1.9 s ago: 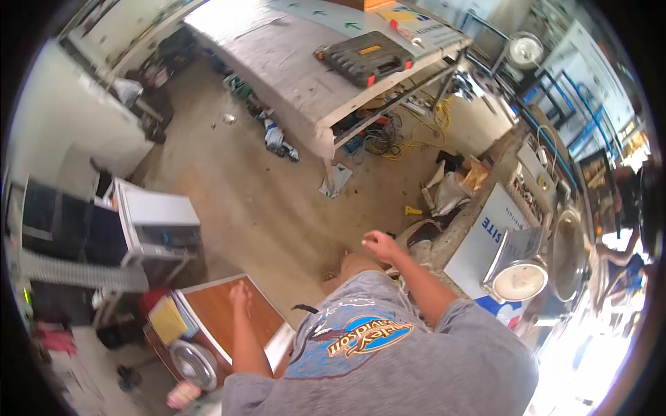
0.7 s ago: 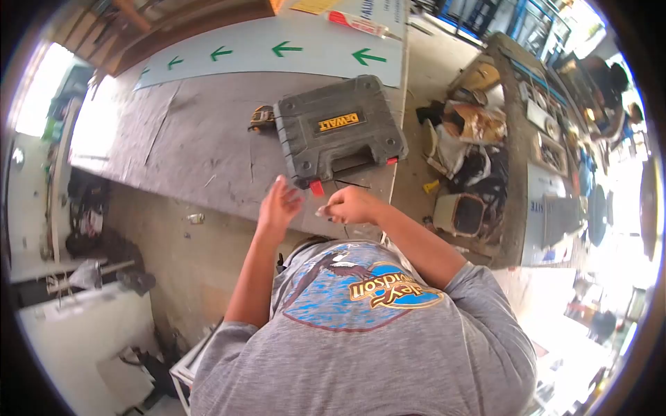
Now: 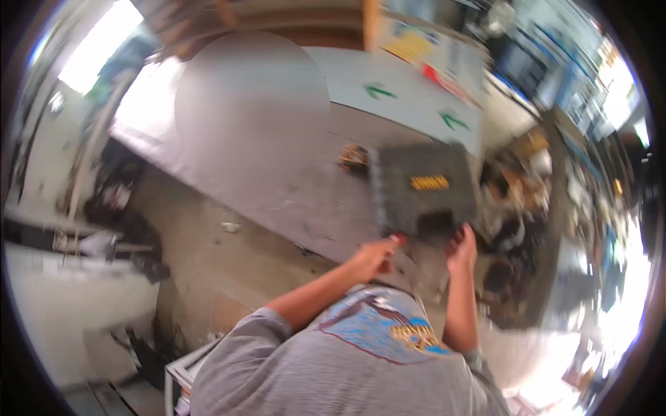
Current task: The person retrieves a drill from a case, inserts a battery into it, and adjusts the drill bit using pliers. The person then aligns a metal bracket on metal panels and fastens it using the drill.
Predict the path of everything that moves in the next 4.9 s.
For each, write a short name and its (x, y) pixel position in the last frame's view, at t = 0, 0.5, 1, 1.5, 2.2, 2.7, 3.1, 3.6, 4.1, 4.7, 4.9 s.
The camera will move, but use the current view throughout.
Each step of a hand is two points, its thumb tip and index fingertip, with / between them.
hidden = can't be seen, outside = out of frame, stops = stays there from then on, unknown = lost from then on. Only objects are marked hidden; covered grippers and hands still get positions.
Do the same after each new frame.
black DeWalt drill case: (425, 189) (426, 190) (464, 196) (421, 178) (422, 141) stops
yellow cordless drill: hidden hidden hidden hidden (481, 155) (481, 155) (481, 155) (443, 152) (382, 172) (291, 205) (324, 199)
black drill battery: hidden hidden hidden hidden (446, 173) (446, 173) (446, 173) (446, 173) (438, 175) (429, 178) (443, 212)
left hand: (395, 239)/(393, 251) (404, 239)/(400, 253) (339, 153)/(337, 115) (372, 201)/(365, 203) unknown
right hand: (467, 225)/(462, 225) (476, 228)/(470, 240) (595, 248)/(573, 197) (467, 220)/(462, 224) (619, 286)/(623, 208) (557, 328)/(580, 256) (585, 242)/(598, 194) (431, 172)/(452, 174) (414, 196)/(432, 152) (440, 181)/(424, 152) (452, 234)/(436, 189)

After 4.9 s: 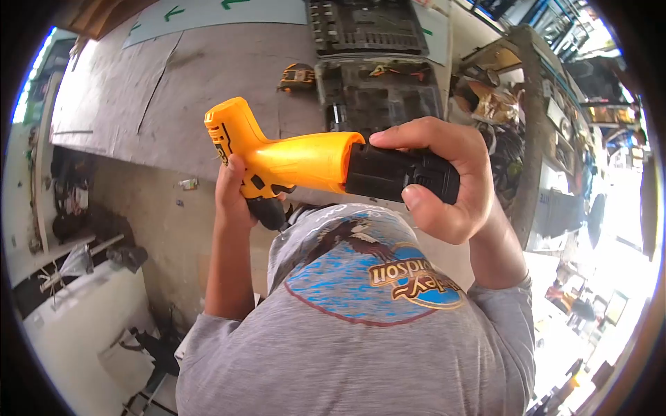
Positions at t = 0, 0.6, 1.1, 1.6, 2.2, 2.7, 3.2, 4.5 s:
yellow cordless drill: (260, 161) (282, 154) (286, 155) (309, 155) (330, 157) (348, 162) (366, 143) (472, 229)
black drill battery: (401, 175) (430, 194) (469, 204) (471, 221) (485, 217) (491, 220) hidden hidden
left hand: (224, 156)/(262, 142) (257, 143)/(277, 137) (250, 142)/(288, 140) (284, 138)/(306, 138) (302, 132)/(329, 147) (333, 136)/(340, 145) (365, 146)/(348, 118) (414, 114)/(427, 105)
right hand: (417, 197)/(389, 140) (426, 208)/(421, 162) (456, 222)/(461, 178) (456, 232)/(463, 211) (464, 219)/(479, 197) (484, 273)/(512, 167) (499, 205)/(481, 154) (451, 259)/(469, 232)

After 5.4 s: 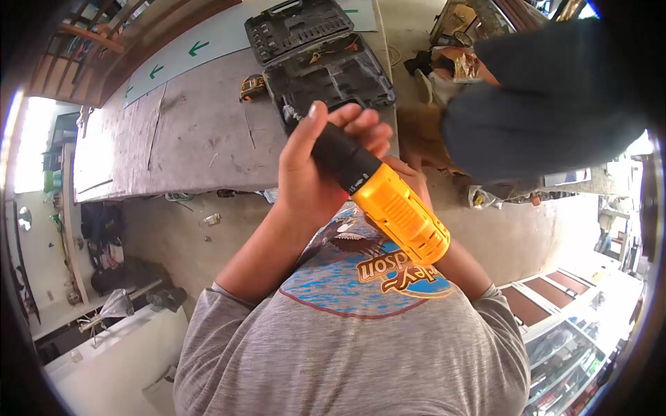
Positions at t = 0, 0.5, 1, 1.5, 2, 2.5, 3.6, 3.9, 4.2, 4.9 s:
yellow cordless drill: (380, 194) (527, 280) (549, 312) (569, 270) (593, 267) (616, 242) (633, 202) (639, 191) (631, 189) (607, 174)
black drill battery: hidden hidden (560, 327) (571, 296) (595, 270) (610, 250) (631, 218) (636, 208) hidden hidden
left hand: (324, 101)/(348, 115) (542, 232)/(537, 241) (573, 284)/(567, 291) (582, 255)/(572, 259) (602, 257)/(595, 260) (621, 221)/(616, 226) (634, 195)/(631, 194) (636, 208)/(636, 194) (631, 197)/(629, 187) (609, 170)/(603, 172)
right hand: (362, 201)/(367, 181) (502, 282)/(516, 266) (553, 310)/(558, 305) (570, 278)/(573, 274) (593, 269)/(595, 268) (613, 241)/(614, 236) (631, 207)/(631, 202) (637, 201)/(637, 195) (633, 197)/(634, 180) (592, 92)/(589, 86)

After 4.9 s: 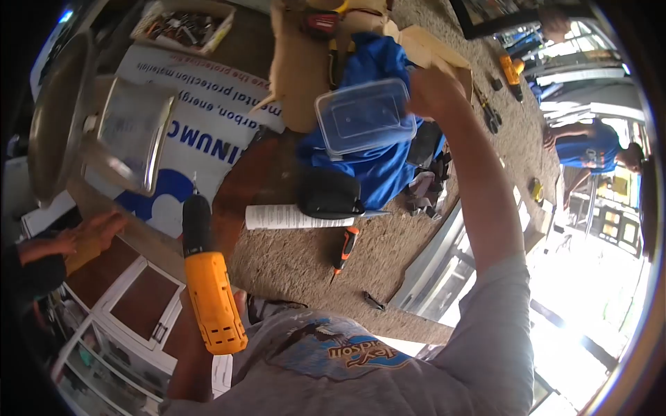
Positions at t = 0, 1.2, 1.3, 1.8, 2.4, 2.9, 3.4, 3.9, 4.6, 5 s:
yellow cordless drill: (209, 286) (197, 343) (202, 362) outside outside outside outside outside outside outside
yellow-handled pliers: hidden (498, 163) (505, 259) (434, 406) outside outside outside (415, 414) outside outside
clear plastic container: (365, 116) (310, 209) (310, 209) (310, 209) (310, 209) (310, 209) (310, 209) hidden hidden hidden
left hand: (226, 289)/(222, 276) (232, 369)/(204, 327) (241, 385)/(214, 350) outside outside outside outside outside outside outside
right hand: (398, 93)/(402, 77) (476, 212)/(495, 167) (480, 270)/(499, 228) outside/(417, 405) outside outside outside outside/(403, 413) outside outside

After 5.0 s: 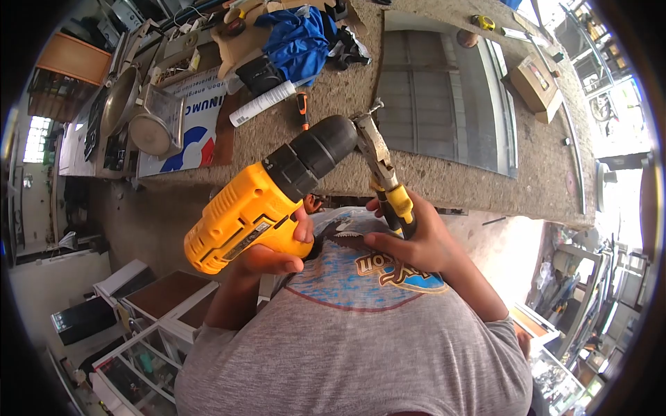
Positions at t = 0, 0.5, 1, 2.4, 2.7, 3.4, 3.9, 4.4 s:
yellow cordless drill: (263, 200) (260, 214) (265, 213) (278, 219) (280, 218) (244, 218) (255, 232) (252, 236)
yellow-handled pliers: (385, 177) (382, 188) (387, 190) (403, 190) (407, 186) (381, 193) (378, 197) (366, 204)
left hand: (298, 271)/(302, 206) (295, 278)/(294, 227) (294, 281)/(301, 225) (286, 268)/(309, 228) (285, 271)/(307, 231) (257, 274)/(292, 205) (267, 281)/(296, 220) (272, 280)/(290, 234)
right hand: (376, 232)/(379, 192) (382, 240)/(374, 207) (383, 237)/(379, 206) (384, 234)/(388, 200) (399, 223)/(400, 192) (393, 238)/(385, 189) (391, 245)/(379, 188) (379, 262)/(362, 189)

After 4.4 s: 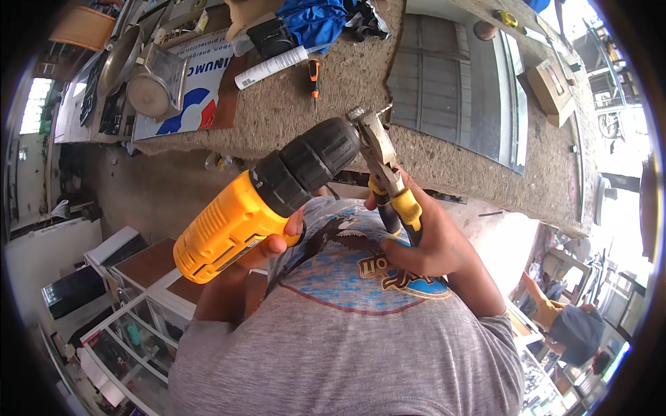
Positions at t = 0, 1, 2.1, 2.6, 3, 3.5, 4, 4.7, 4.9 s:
yellow cordless drill: (257, 202) (259, 197) (258, 212) (257, 217) (261, 223) (263, 222) (265, 220) stops
yellow-handled pliers: (387, 177) (406, 164) (401, 189) (393, 188) (394, 195) (394, 191) (411, 184) (408, 186) (405, 185)
left hand: (279, 254)/(300, 203) (260, 248)/(300, 212) (259, 269)/(305, 202) (263, 276)/(304, 208) (275, 275)/(302, 232) (273, 276)/(301, 233) (273, 272)/(303, 233) (272, 266)/(309, 217) (273, 267)/(309, 214)
right hand: (394, 241)/(384, 159) (389, 219)/(401, 154) (408, 241)/(409, 171) (397, 243)/(402, 171) (388, 251)/(394, 177) (384, 250)/(395, 175) (392, 240)/(413, 166) (409, 243)/(415, 168) (407, 244)/(411, 169)

